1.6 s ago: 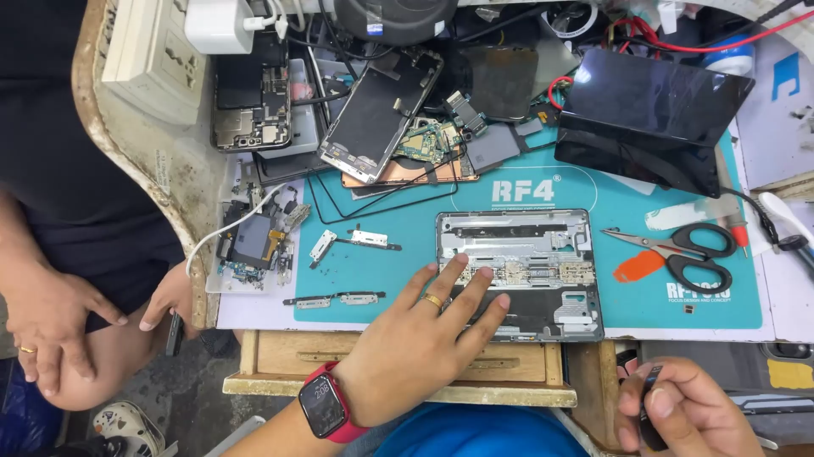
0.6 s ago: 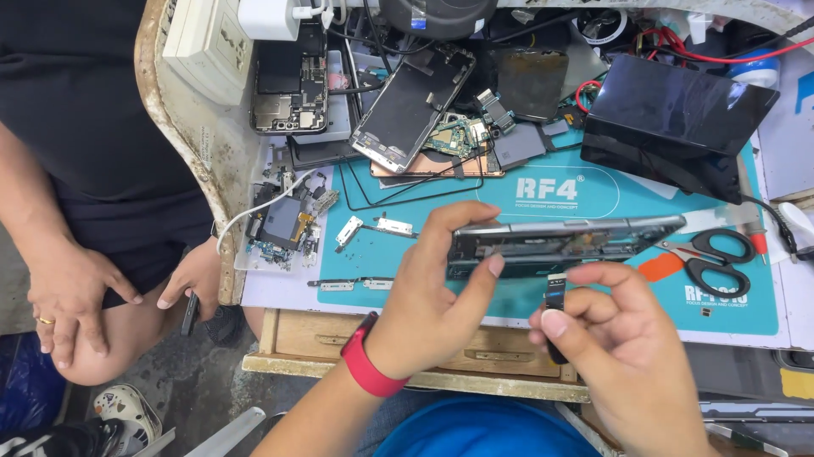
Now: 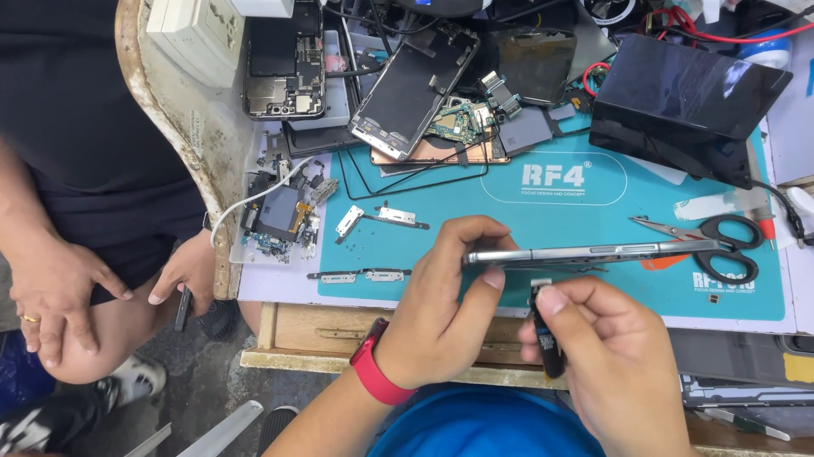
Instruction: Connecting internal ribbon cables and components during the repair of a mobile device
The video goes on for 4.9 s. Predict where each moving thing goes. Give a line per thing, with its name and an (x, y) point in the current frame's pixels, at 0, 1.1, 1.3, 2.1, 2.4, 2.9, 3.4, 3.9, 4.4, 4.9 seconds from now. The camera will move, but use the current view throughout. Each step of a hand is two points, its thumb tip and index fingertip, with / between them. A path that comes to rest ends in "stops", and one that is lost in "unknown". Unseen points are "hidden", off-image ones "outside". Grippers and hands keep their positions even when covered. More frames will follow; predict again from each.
opened foldable phone chassis: (591, 256) (574, 232) (576, 237) (606, 291) (604, 308) (587, 327) (587, 320) (579, 259) (562, 310) (566, 314)
black flex ribbon cable: (546, 330) (544, 315) (550, 311) (547, 364) (557, 389) (552, 371) (547, 349) (541, 322) (565, 294) (553, 308)
left hand: (489, 272)/(504, 236) (484, 261)/(484, 217) (484, 270)/(488, 222) (485, 310)/(520, 288) (534, 344)/(528, 324) (538, 387)/(523, 375) (526, 371)/(527, 370) (473, 307)/(489, 287) (505, 291)/(505, 229) (504, 297)/(501, 242)
right hand: (549, 294)/(535, 304) (541, 293)/(545, 294) (550, 292)/(545, 288) (540, 311)/(528, 308) (546, 326)/(546, 309) (543, 361)/(546, 334) (536, 355)/(539, 322) (537, 385)/(576, 304) (583, 307)/(567, 281) (562, 328)/(550, 297)

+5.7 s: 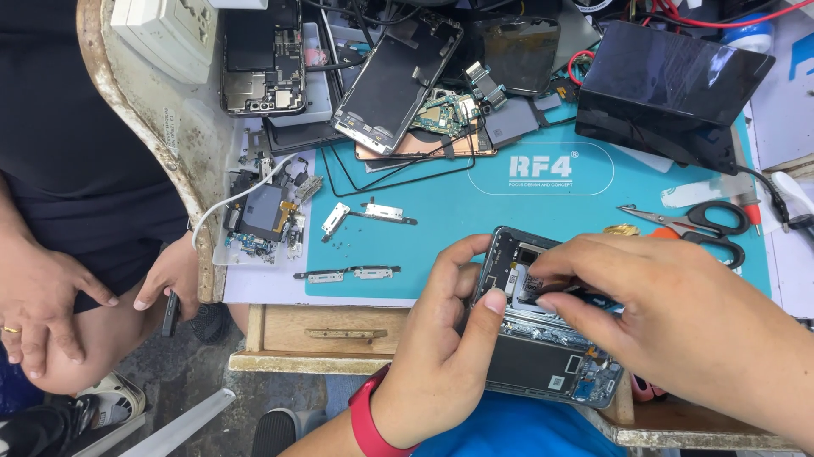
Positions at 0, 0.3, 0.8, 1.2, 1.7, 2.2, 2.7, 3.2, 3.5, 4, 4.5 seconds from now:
opened foldable phone chassis: (553, 317) (551, 314) (557, 326) (553, 322) (568, 324) (556, 327) (548, 321) (546, 333) (551, 334) (562, 330) (572, 326)
black flex ribbon cable: (560, 292) (559, 302) (551, 321) (544, 322) (550, 332) (550, 326) (532, 302) (540, 319) stops
left hand: (495, 292)/(495, 240) (489, 294)/(488, 240) (466, 294)/(453, 230) (488, 302)/(503, 285) (531, 335)/(522, 297) (520, 325)/(514, 306) (505, 305)/(503, 305) (519, 318)/(519, 323) (520, 321)/(524, 324) (521, 330)/(526, 319) (505, 325)/(530, 313)
right hand: (555, 312)/(537, 276) (552, 335)/(544, 281) (596, 319)/(606, 277) (590, 307)/(583, 308) (587, 348)/(595, 300) (587, 340)/(602, 299) (578, 362)/(578, 354) (558, 353)/(566, 313) (558, 339)/(560, 331) (564, 344)/(563, 339) (561, 343)/(559, 342)

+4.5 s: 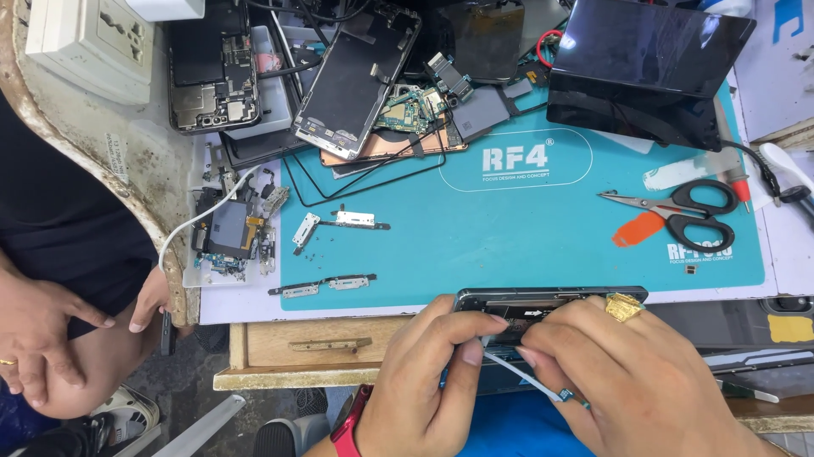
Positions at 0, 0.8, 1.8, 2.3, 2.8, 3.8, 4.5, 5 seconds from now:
opened foldable phone chassis: (544, 333) (537, 330) (539, 331) (533, 326) (537, 326) (535, 324) (532, 319) (529, 317)
left hand: (471, 339)/(499, 323) (490, 344)/(493, 319) (490, 350)/(494, 324) (485, 343)/(486, 321) (486, 345)/(485, 322) (483, 348)/(482, 325) (484, 342)/(485, 317) (481, 339)/(482, 318)
right hand: (537, 350)/(536, 348) (556, 351)/(541, 336) (538, 358)/(544, 334) (541, 356)/(539, 355) (536, 348)/(535, 347) (532, 348)/(537, 347) (529, 341)/(532, 318) (532, 334)/(531, 312)

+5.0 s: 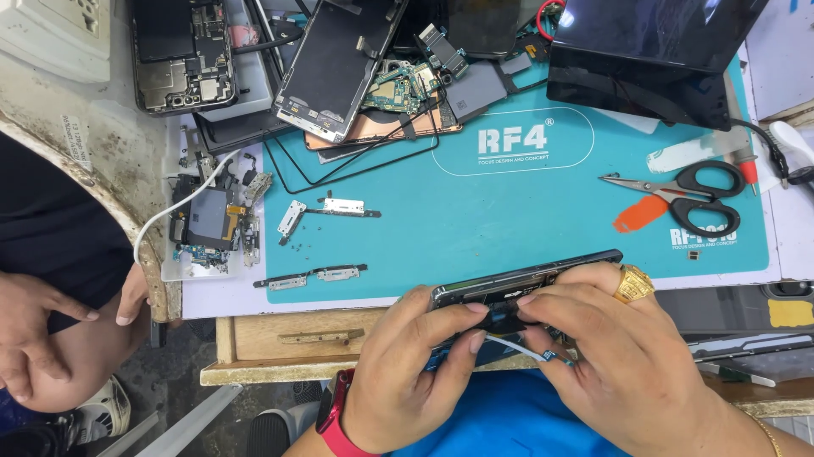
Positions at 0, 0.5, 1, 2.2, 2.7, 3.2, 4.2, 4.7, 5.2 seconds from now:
opened foldable phone chassis: (524, 308) (509, 309) (504, 304) (473, 303) (476, 302) (471, 304) (468, 303) (494, 314) (472, 303)
black flex ribbon cable: (502, 315) (496, 299) (502, 291) (477, 296) (479, 295) (471, 296) (471, 296) (493, 305) hidden
left hand: (474, 332)/(475, 310) (469, 321)/(447, 312) (465, 314)/(434, 258) (441, 322)/(394, 276) (443, 320)/(394, 277) (443, 323)/(393, 280) (443, 320)/(395, 274) (454, 320)/(414, 268) (443, 319)/(374, 290)
right hand: (528, 325)/(527, 303) (507, 317)/(572, 253) (542, 305)/(574, 232) (791, 240)/outside (786, 279)/outside (673, 362)/(669, 351) (673, 359)/(620, 326) (660, 336)/(641, 301) (622, 357)/(636, 336)

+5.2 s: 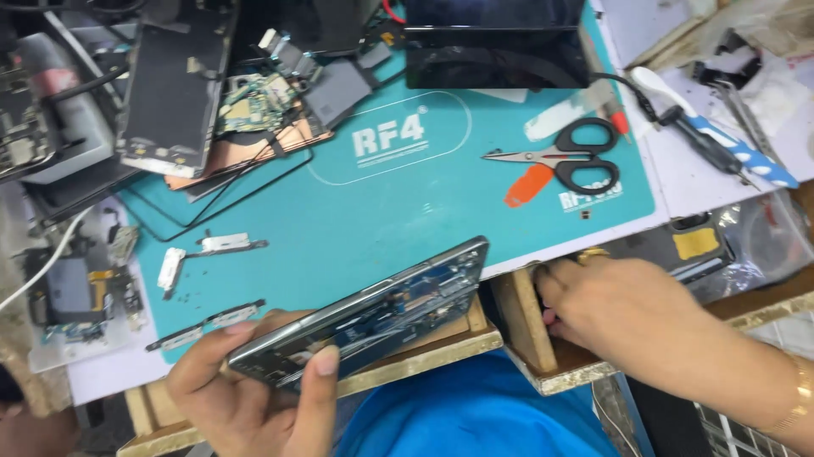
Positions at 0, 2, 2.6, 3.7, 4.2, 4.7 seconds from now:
opened foldable phone chassis: (369, 320) (424, 302) (388, 270) (378, 265) stops
black flex ribbon cable: hidden (376, 305) (347, 292) (348, 270) (343, 261) (343, 261)
left hand: (329, 349)/(245, 338) (378, 421)/(380, 397) (350, 358)/(340, 353) (312, 359)/(318, 344) (311, 339)/(315, 326) (314, 331)/(318, 323)
right hand: (553, 325)/(562, 301) (590, 258)/(577, 217) (529, 277)/(526, 243) (362, 286)/(329, 204) (354, 281)/(328, 194) (397, 328)/(353, 283)

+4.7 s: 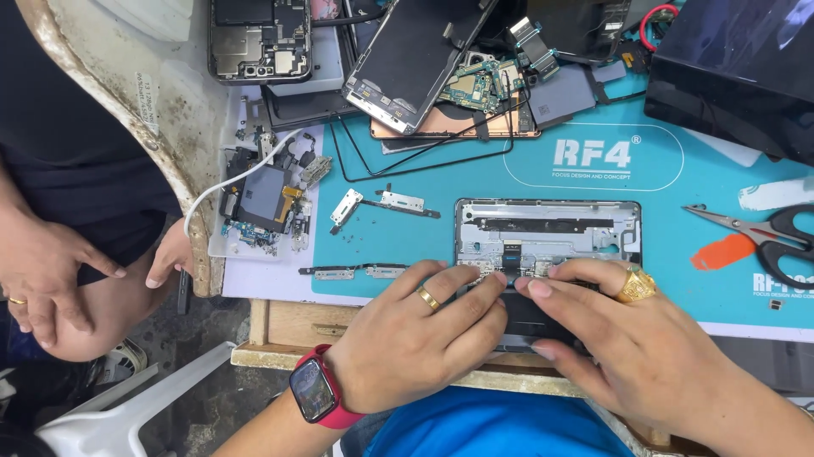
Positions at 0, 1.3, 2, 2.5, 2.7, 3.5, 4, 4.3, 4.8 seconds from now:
dark flex ribbon cable with silver connectors: (533, 46) (533, 46) (533, 46) (533, 46) (533, 46) (533, 46) (524, 40) (531, 28) (603, 141)
left hand: (496, 317)/(495, 310) (507, 353)/(524, 296) (497, 349)/(508, 288) (510, 350)/(526, 297) (517, 351)/(526, 302) (526, 350)/(526, 282) (520, 352)/(536, 287) (522, 350)/(532, 288) (537, 369)/(520, 304)
right hand: (541, 341)/(537, 284) outside outside (770, 447)/(737, 418) (621, 394)/(620, 333) (650, 169)/(648, 139) (563, 72)/(539, 31) (581, 35)/(542, 23) (647, 152)/(644, 129)

